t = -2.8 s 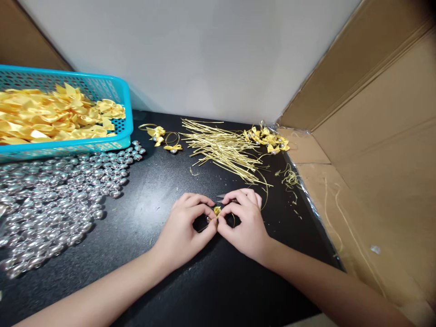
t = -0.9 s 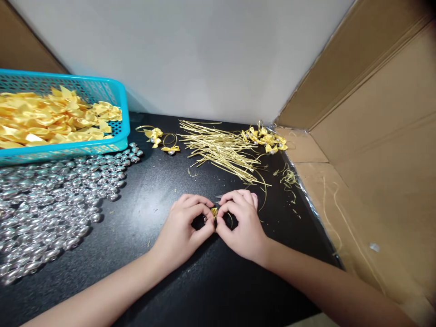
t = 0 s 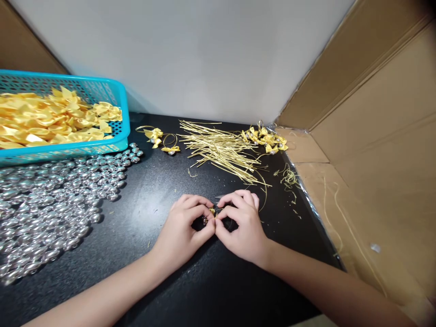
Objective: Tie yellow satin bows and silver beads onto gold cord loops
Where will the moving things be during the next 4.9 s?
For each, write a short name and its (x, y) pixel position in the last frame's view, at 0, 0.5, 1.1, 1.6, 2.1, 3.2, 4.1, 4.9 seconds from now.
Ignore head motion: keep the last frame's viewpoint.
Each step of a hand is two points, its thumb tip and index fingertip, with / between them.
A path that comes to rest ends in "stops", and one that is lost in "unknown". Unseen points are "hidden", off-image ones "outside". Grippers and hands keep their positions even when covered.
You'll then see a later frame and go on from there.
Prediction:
right hand: (218, 218)/(220, 224) (220, 218)/(220, 224) (218, 218)/(220, 224) (220, 218)/(219, 225) (219, 214)/(217, 219) stops

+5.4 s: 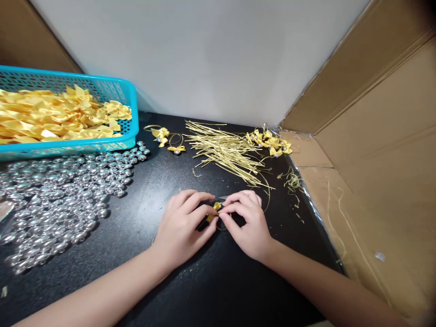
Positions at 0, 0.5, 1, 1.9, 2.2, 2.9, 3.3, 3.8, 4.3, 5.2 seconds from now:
yellow satin bow with bead and gold loop: (215, 213) (216, 210) (217, 208) (216, 207) (214, 209) (213, 220) (214, 228) (215, 233) stops
left hand: (215, 215)/(215, 216) (213, 213)/(213, 218) (212, 213)/(213, 216) (213, 212)/(213, 214) (213, 211)/(213, 214) (210, 221)/(212, 225) (211, 227)/(212, 231) (211, 233)/(212, 235) (212, 234)/(212, 237) (211, 228)/(213, 232)
right hand: (224, 211)/(222, 218) (224, 210)/(222, 215) (224, 209)/(222, 214) (222, 210)/(221, 216) (223, 210)/(220, 216) (217, 223)/(217, 224) (213, 231)/(218, 233) (217, 235)/(219, 239) (216, 238)/(219, 236) (218, 227)/(218, 231)

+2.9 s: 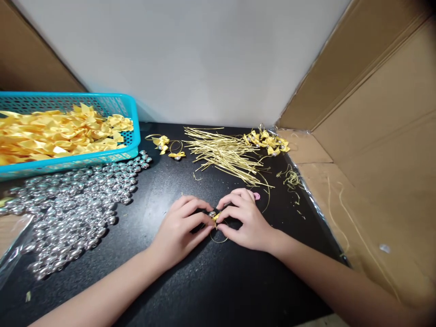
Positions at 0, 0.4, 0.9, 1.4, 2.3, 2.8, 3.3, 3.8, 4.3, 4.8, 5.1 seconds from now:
yellow satin bow with bead and gold loop: (215, 221) (216, 228) (217, 233) (216, 234) (216, 232) (218, 233) (220, 235) (220, 235) (217, 235) (216, 230) (218, 231)
left hand: (212, 223)/(214, 226) (213, 228)/(214, 231) (213, 233)/(214, 236) (214, 234)/(214, 237) (214, 229)/(216, 232) (215, 228)/(214, 232) (215, 231)/(214, 235) (215, 232)/(215, 237) (214, 235)/(214, 234) (221, 227)/(222, 230) (220, 227)/(221, 232)
right hand: (219, 224)/(219, 225) (215, 231)/(220, 233) (218, 235)/(222, 238) (218, 237)/(221, 236) (220, 227)/(220, 231) (221, 230)/(218, 227) (217, 232)/(218, 233) (221, 227)/(222, 233) (222, 225)/(223, 230) stops

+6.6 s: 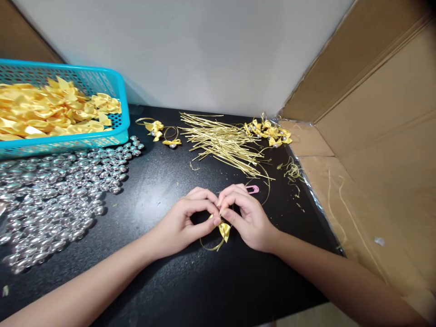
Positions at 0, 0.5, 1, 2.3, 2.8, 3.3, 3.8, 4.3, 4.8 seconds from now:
yellow satin bow with bead and gold loop: (222, 231) (225, 218) (224, 195) (211, 174) (211, 182) (214, 177) (213, 182) (212, 182) (212, 187)
left hand: (220, 219)/(220, 225) (224, 209)/(224, 214) (226, 191)/(225, 196) (213, 168)/(209, 180) (212, 176)/(208, 186) (211, 171)/(210, 180) (214, 176)/(209, 187) (210, 178)/(206, 187) (209, 182)/(206, 192)
right hand: (220, 211)/(222, 218) (223, 199)/(224, 207) (220, 180)/(222, 186) (218, 146)/(218, 154) (215, 164)/(213, 173) (216, 160)/(215, 170) (217, 164)/(213, 172) (221, 156)/(219, 164) (220, 164)/(210, 162)

